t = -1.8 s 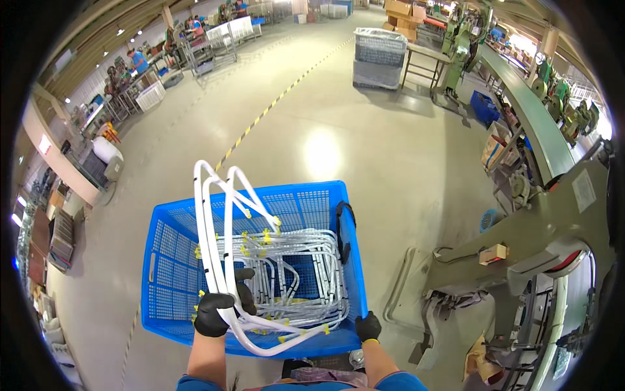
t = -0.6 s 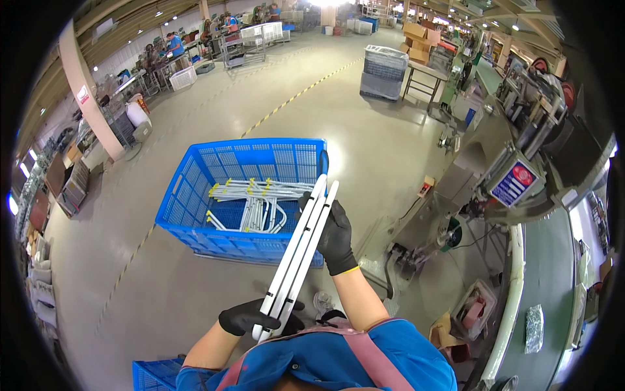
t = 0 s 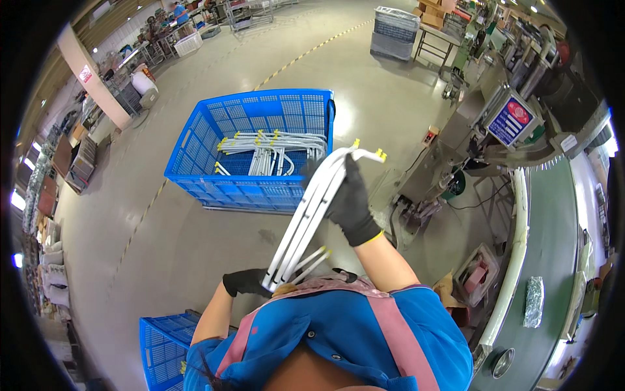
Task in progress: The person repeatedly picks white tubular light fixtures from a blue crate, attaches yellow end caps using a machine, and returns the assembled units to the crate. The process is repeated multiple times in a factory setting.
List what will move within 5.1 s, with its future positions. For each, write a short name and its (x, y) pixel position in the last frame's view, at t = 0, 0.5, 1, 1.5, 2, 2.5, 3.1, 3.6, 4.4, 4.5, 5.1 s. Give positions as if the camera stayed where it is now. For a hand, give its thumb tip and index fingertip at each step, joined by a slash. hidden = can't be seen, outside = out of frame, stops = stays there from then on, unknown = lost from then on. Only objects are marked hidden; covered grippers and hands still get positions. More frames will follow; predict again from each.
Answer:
bundle of white U-shaped tubes with yellow end caps: (307, 217) (366, 228) (379, 242) (407, 221) (406, 215) (400, 221) (405, 226) (408, 229) stops
left hand: (273, 294)/(283, 277) (366, 251)/(369, 243) (356, 262)/(351, 260) (381, 245)/(378, 237) (378, 239)/(376, 234) (380, 237)/(375, 236) (390, 250)/(386, 245) (393, 254)/(390, 250) (394, 257)/(390, 253) stops
right hand: (356, 157)/(317, 162) (351, 271)/(343, 277) (432, 207)/(438, 195) (456, 185)/(459, 178) (454, 172)/(455, 169) (442, 180)/(444, 175) (448, 180)/(447, 178) (450, 180)/(450, 179) (454, 167)/(450, 164) stops

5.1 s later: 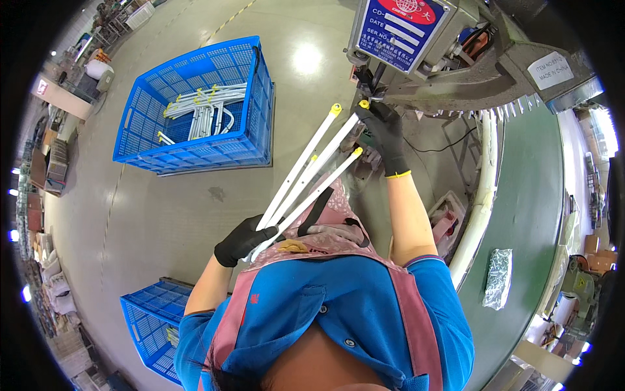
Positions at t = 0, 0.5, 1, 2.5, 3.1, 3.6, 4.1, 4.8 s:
bundle of white U-shaped tubes with yellow end caps: (298, 191) (298, 190) (294, 194) (269, 190) (279, 202) (254, 198) (230, 158) (223, 197)
left hand: (276, 231)/(281, 220) (270, 237)/(274, 228) (268, 242)/(273, 233) (251, 243)/(257, 231) (271, 246)/(276, 231) (259, 225)/(265, 204) (196, 156)/(205, 108) (142, 268)/(154, 225)
right hand: (361, 113)/(362, 108) (351, 108)/(349, 111) (361, 133)/(363, 130) (359, 107)/(361, 106) (364, 139)/(360, 143) (354, 172)/(347, 176) (322, 224)/(295, 239) (328, 124)/(298, 119)

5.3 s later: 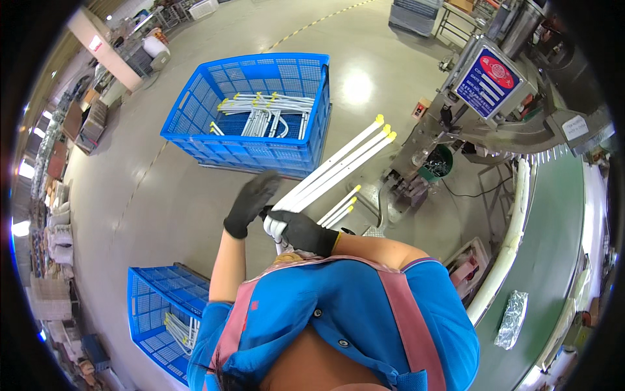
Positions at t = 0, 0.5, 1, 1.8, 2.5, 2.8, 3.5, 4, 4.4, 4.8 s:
bundle of white U-shaped tubes with yellow end caps: (312, 188) (333, 200) (362, 214) (352, 188) (354, 197) (358, 198) (365, 198) (362, 197) (357, 198) (354, 201)
left hand: (278, 193)/(283, 187) (310, 230)/(317, 225) (337, 244)/(341, 232) (319, 204)/(321, 202) (328, 217)/(330, 213) (328, 220)/(331, 216) (334, 226)/(337, 222) (332, 229)/(333, 227) (328, 233)/(330, 230) (326, 236)/(329, 232)
right hand: (273, 212)/(268, 218) (361, 213)/(356, 203) (436, 155)/(438, 149) (426, 149)/(429, 145) (429, 158)/(429, 158) (428, 158)/(429, 157) (435, 147)/(437, 143) (425, 141)/(426, 139) (420, 150)/(421, 148) (415, 175)/(413, 176)

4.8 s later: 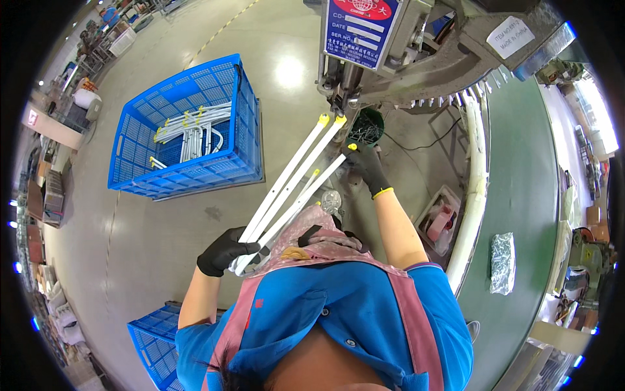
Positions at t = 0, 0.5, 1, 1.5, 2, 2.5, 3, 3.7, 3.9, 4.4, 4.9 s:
bundle of white U-shaped tubes with yellow end caps: (281, 200) (276, 192) (265, 198) (250, 183) (246, 174) (203, 205) (203, 241) (258, 365) (278, 385) (213, 384) (204, 366)
left hand: (259, 248)/(264, 240) (256, 248)/(260, 236) (254, 244)/(258, 232) (245, 243)/(248, 233) (236, 242)/(239, 229) (219, 263)/(222, 246) (196, 273)/(190, 255) outside outside outside (252, 322)/(254, 322)
right hand: (343, 151)/(343, 151) (341, 115)/(342, 110) (335, 113)/(341, 114) (328, 133)/(330, 130) (351, 190)/(351, 188) (331, 215)/(328, 209) (294, 220)/(291, 222) (247, 367)/(248, 365) (255, 383)/(252, 382) (199, 389)/(186, 383) (285, 256)/(290, 248)

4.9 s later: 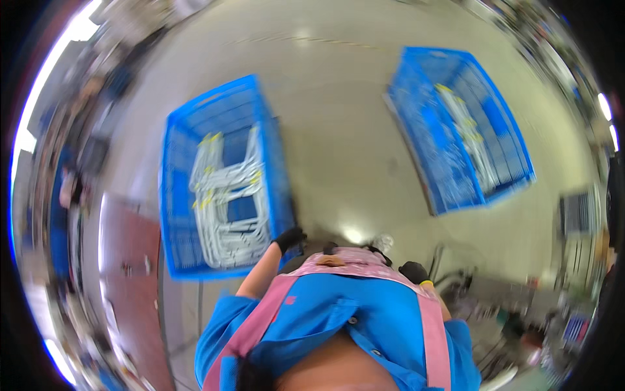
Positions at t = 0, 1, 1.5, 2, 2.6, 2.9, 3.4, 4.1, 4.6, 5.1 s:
bundle of white U-shaped tubes with yellow end caps: hidden hidden (468, 190) (468, 190) (468, 198) (487, 187) (521, 138) (548, 174) (552, 173) (522, 158)
left hand: (303, 237)/(301, 237) (430, 159)/(429, 155) (454, 177)/(451, 175) (449, 213)/(443, 201) (440, 219)/(435, 217) (463, 211)/(458, 211) (508, 154)/(506, 158) (534, 181)/(531, 187) (527, 178)/(539, 157) (483, 173)/(485, 164)
right hand: (397, 270)/(402, 271) (471, 213)/(472, 219) (482, 210)/(483, 220) (485, 207)/(484, 217) (486, 207)/(485, 216) (483, 209)/(483, 217) (479, 209)/(480, 218) (568, 181)/(564, 161) (572, 173)/(571, 163) (560, 158)/(553, 139)

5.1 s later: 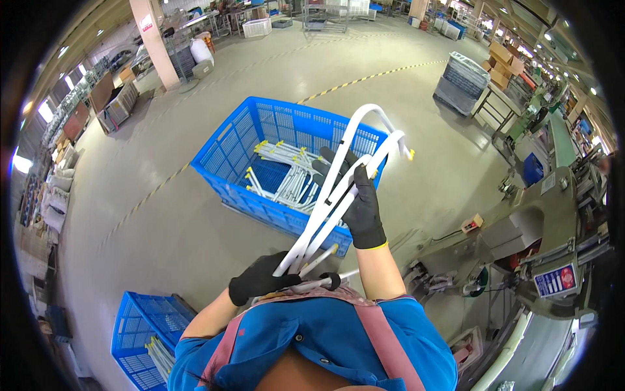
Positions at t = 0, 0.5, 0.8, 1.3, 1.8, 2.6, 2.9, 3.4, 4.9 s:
bundle of white U-shaped tubes with yellow end caps: (327, 205) (288, 248) (290, 263) (327, 284) (323, 231) (291, 157) (329, 256) (329, 276) (315, 280)
left hand: (295, 278)/(297, 256) (225, 291)/(228, 273) (230, 312)/(230, 296) (273, 335)/(276, 315) (257, 302)/(250, 273) (216, 255)/(206, 223) (268, 287)/(266, 268) (283, 299)/(282, 294) (256, 284)/(261, 279)
right hand: (363, 165)/(340, 147) (358, 212)/(326, 195) (344, 225)/(323, 217) (397, 245)/(370, 233) (373, 269)/(338, 265) (352, 256)/(325, 253) (414, 239)/(377, 219) (389, 238)/(367, 228) (318, 269)/(311, 260)

